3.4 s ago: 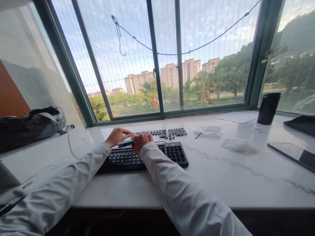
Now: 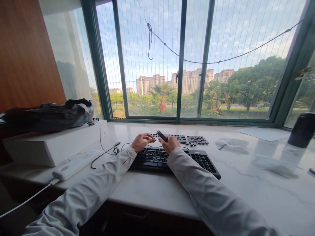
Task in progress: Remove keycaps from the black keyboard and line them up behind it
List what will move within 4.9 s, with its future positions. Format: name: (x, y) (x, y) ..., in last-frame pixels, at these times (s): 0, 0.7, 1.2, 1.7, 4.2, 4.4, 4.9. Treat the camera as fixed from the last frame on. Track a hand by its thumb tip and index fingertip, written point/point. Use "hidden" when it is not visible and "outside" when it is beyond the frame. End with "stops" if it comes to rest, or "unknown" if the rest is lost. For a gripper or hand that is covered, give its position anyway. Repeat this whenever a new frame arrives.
black keycap prying tool: (163, 138) (163, 138) (152, 148) (171, 133) (175, 132) (170, 133) (166, 136)
left hand: (155, 140)/(154, 139) (157, 143)/(156, 140) (152, 144)/(153, 143) (157, 142)/(154, 141) (153, 155)/(155, 152) stops
right hand: (159, 139)/(160, 142) (157, 141)/(159, 143) (154, 147)/(156, 147) (175, 136)/(175, 136) (167, 130)/(168, 138) (163, 129)/(164, 138) (159, 131)/(160, 140)

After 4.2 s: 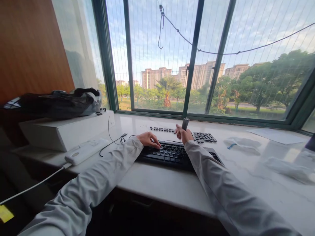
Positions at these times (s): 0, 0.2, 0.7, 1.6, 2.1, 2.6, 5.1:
black keycap prying tool: (184, 127) (179, 128) (174, 131) (172, 131) (173, 130) (171, 129) (165, 133)
right hand: (176, 124)/(176, 133) (171, 123)/(172, 132) (167, 125)/(168, 134) (166, 126)/(168, 135) (166, 126)/(169, 135) (164, 125)/(167, 134) (155, 133)/(158, 141)

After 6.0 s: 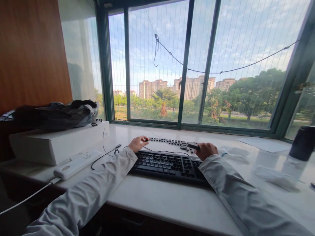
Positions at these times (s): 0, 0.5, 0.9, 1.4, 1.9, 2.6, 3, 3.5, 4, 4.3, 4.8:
black keycap prying tool: (195, 147) (198, 145) (196, 145) (197, 146) (197, 146) (200, 144) (204, 144) stops
left hand: (150, 142)/(149, 141) (150, 142)/(150, 140) (160, 137)/(159, 136) (167, 142)/(166, 142) (168, 143)/(168, 143) (169, 142)/(169, 141) (193, 147)/(190, 148) (188, 146)/(192, 145) (185, 144)/(192, 145) (192, 149)/(194, 148) (192, 150)/(198, 151)
right hand: (196, 148)/(197, 150) (202, 148)/(202, 149) (201, 149)/(201, 149) (201, 149)/(202, 149) (201, 149)/(201, 149) (203, 147)/(204, 148) (208, 148)/(210, 148) stops

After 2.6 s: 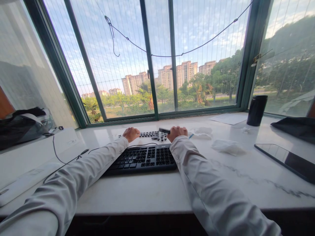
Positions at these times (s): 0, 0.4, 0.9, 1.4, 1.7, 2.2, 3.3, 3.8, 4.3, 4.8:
left hand: (141, 135)/(141, 134) (160, 136)/(159, 137) (158, 135)/(163, 134) (155, 134)/(163, 133) (160, 137)/(163, 136) (160, 139)/(167, 138) (158, 137)/(163, 137) (155, 136)/(162, 138) stops

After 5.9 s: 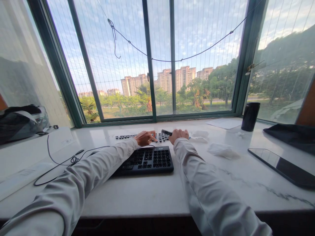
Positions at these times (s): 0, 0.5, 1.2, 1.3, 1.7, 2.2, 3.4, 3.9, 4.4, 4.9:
left hand: (151, 140)/(157, 142) (151, 139)/(157, 141) (154, 141)/(158, 142) (155, 141)/(159, 141) (157, 142)/(158, 142) (158, 142)/(157, 141) (161, 141)/(160, 140) (158, 141)/(156, 142) stops

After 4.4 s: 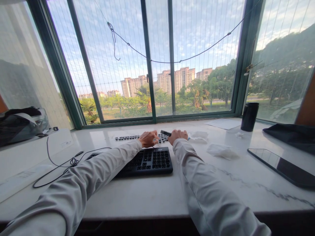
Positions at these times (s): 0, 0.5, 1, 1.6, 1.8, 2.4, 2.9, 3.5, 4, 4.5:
black keyboard: (132, 163) (132, 163) (132, 163) (132, 163) (132, 163) (132, 163) (151, 167) (154, 167) (145, 165) (145, 165)
black keycap prying tool: (168, 134) (168, 134) (168, 134) (168, 133) (162, 134) (160, 136) (157, 135) (155, 134) (154, 129) (140, 132)
left hand: (158, 140)/(159, 140) (157, 141)/(160, 140) (143, 134)/(145, 134) (110, 141)/(109, 147) (107, 144)/(101, 153) unknown
right hand: (170, 137)/(173, 137) (170, 137)/(173, 137) (170, 137)/(173, 138) (169, 135)/(173, 136) (163, 135)/(168, 137) (160, 136)/(165, 139) (158, 137)/(162, 139) (152, 135)/(155, 140) (145, 125)/(150, 136) (132, 128)/(136, 138)

